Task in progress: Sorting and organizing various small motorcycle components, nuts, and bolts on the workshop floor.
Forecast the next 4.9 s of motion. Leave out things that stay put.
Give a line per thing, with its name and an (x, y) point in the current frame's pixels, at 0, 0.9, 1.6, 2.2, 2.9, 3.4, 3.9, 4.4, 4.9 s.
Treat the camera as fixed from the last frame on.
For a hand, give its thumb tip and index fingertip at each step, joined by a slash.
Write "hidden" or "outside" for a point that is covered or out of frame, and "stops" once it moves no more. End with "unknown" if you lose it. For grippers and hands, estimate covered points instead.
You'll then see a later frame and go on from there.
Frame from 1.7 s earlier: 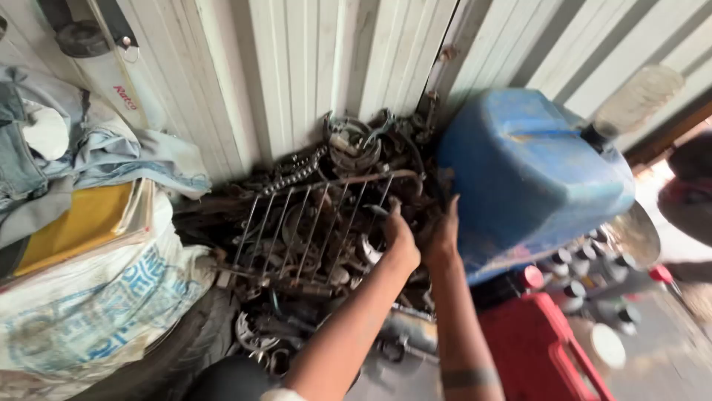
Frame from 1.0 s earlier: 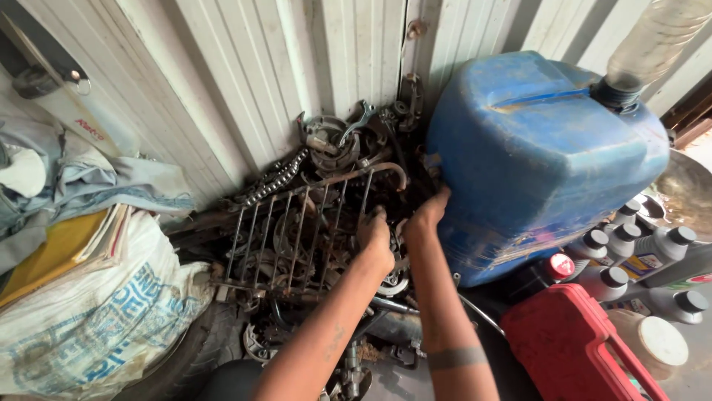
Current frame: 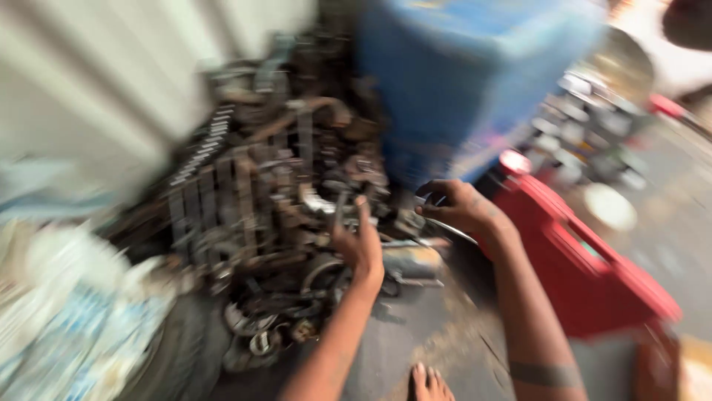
left hand: (371, 200)/(358, 197) outside outside outside outside outside outside outside outside
right hand: (419, 208)/(420, 195) outside outside outside outside outside outside outside outside

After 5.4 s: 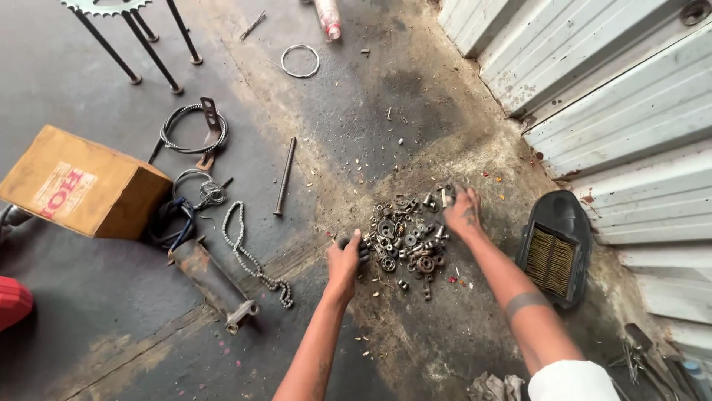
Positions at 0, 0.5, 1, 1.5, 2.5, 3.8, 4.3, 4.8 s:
handful of bearings, nuts and metal parts: (358, 246) (346, 249) (344, 243) (379, 241) (353, 259) (363, 263) (385, 260) (390, 260)
left hand: (358, 231)/(363, 242) (338, 232)/(346, 238) (331, 232)/(342, 236) (362, 236)/(380, 231) (346, 247)/(355, 245) (348, 251)/(363, 240) (372, 244)/(386, 236) (372, 244)/(384, 239)
right hand: (450, 195)/(456, 180) (363, 257)/(369, 208) (394, 231)/(385, 217) (439, 211)/(430, 216) (372, 266)/(355, 242) (424, 214)/(427, 209) (461, 228)/(444, 231) (415, 256)/(397, 248)

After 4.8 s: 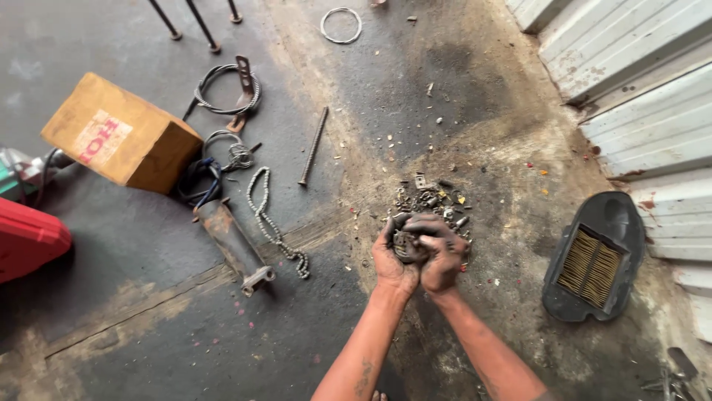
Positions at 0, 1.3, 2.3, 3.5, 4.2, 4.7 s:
handful of bearings, nuts and metal parts: (407, 242) (357, 240) (364, 243) (376, 247) (418, 242) (225, 299)
left hand: (388, 221)/(401, 217) (337, 221)/(349, 217) (345, 224)/(359, 219) (353, 228)/(373, 221) (372, 223)/(394, 218) (169, 301)/(199, 265)
right hand: (429, 237)/(412, 227) (383, 244)/(391, 217) (399, 246)/(413, 212) (444, 221)/(445, 216) (463, 233)/(448, 224) (254, 254)/(215, 249)

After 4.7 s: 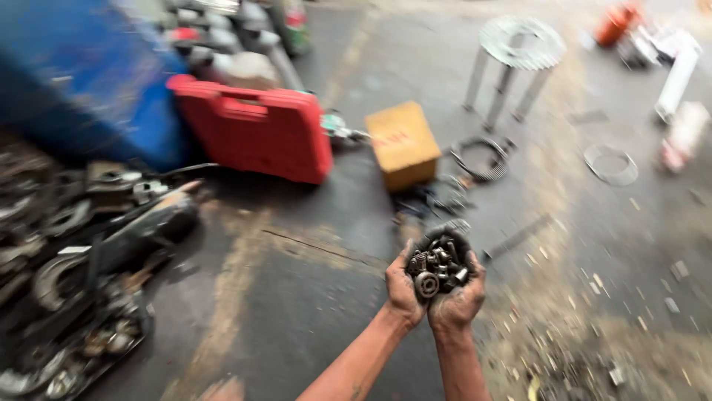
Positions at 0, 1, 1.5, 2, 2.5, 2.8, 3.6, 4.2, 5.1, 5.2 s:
handful of bearings, nuts and metal parts: (436, 268) (126, 236) hidden hidden hidden hidden hidden hidden hidden hidden
bunch of small nuts, bolts and washers: (573, 373) (573, 373) (573, 373) (573, 373) (573, 373) (573, 373) (530, 355) (530, 354) (521, 341) (520, 342)
left hand: (407, 241)/(440, 237) (82, 232)/(117, 229) outside (168, 180)/(175, 176) (480, 321)/(483, 288) (469, 394)/(499, 352) (491, 344)/(507, 313) (490, 322)/(494, 315) (516, 310)/(517, 314) (512, 310)/(512, 312)
right hand: (478, 258)/(458, 236) (130, 220)/(113, 218) outside (177, 183)/(185, 196) (487, 379)/(502, 379) outside (505, 373)/(569, 352) (499, 378)/(571, 355) (506, 358)/(545, 324) (502, 355)/(545, 323)

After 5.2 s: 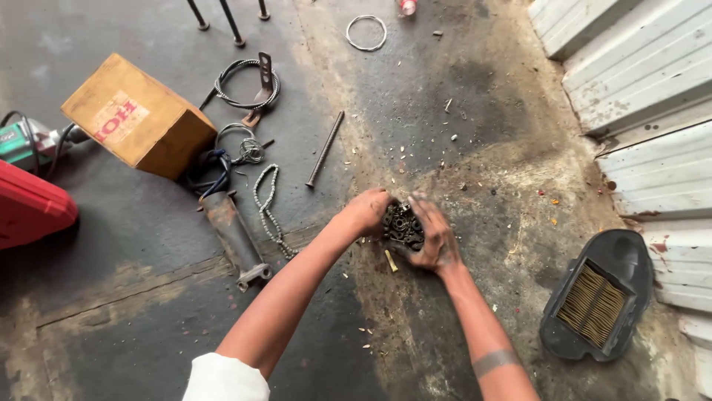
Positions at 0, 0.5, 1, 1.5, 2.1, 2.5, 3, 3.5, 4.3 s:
bunch of small nuts, bolts and washers: (402, 224) (394, 220) (391, 219) (427, 228) (425, 251) (411, 251) (392, 254) (309, 237) (345, 243)
left hand: (383, 202)/(385, 202) (391, 231)/(394, 199) (376, 225)/(375, 203) (404, 223)/(403, 216) (404, 222)/(428, 219) (398, 222)/(412, 224) (381, 232)/(397, 229) (282, 218)/(297, 211) (328, 222)/(345, 218)
right hand: (395, 244)/(409, 198) (383, 243)/(405, 194) (390, 215)/(398, 204) (456, 200)/(452, 207) (454, 256)/(447, 247) (426, 251)/(417, 237) (403, 236)/(399, 228) (350, 243)/(344, 232) (368, 243)/(373, 204)

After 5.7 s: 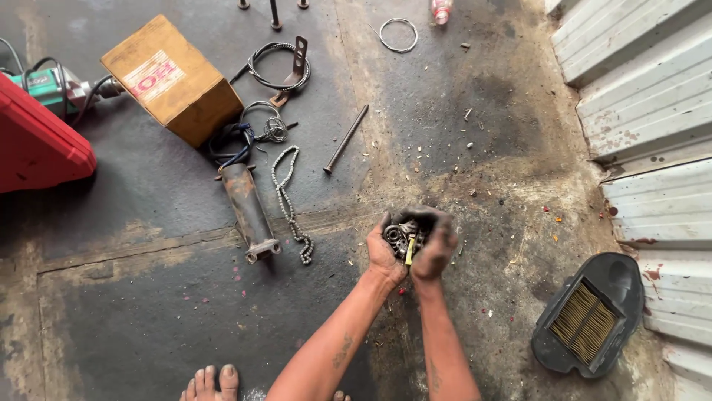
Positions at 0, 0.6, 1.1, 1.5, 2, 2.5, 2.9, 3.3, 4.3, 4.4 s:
bunch of small nuts, bolts and washers: (403, 238) (389, 235) (373, 222) (364, 215) (377, 219) (378, 220) (390, 233) (401, 234) (387, 224) (384, 223)
left hand: (386, 213)/(409, 210) (377, 215)/(391, 211) (358, 202)/(373, 195) (347, 193)/(364, 187) (362, 195)/(380, 191) (362, 195)/(380, 193) (375, 208)/(394, 206) (384, 212)/(403, 207) (372, 205)/(388, 199) (369, 201)/(385, 197)
right hand: (449, 217)/(421, 217) (409, 216)/(397, 208) (396, 226)/(429, 204) (408, 225)/(413, 207) (409, 224)/(416, 223) (412, 226)/(419, 226) (494, 217)/(478, 225) (476, 219)/(447, 216) (448, 228)/(453, 223) (418, 231)/(445, 221)

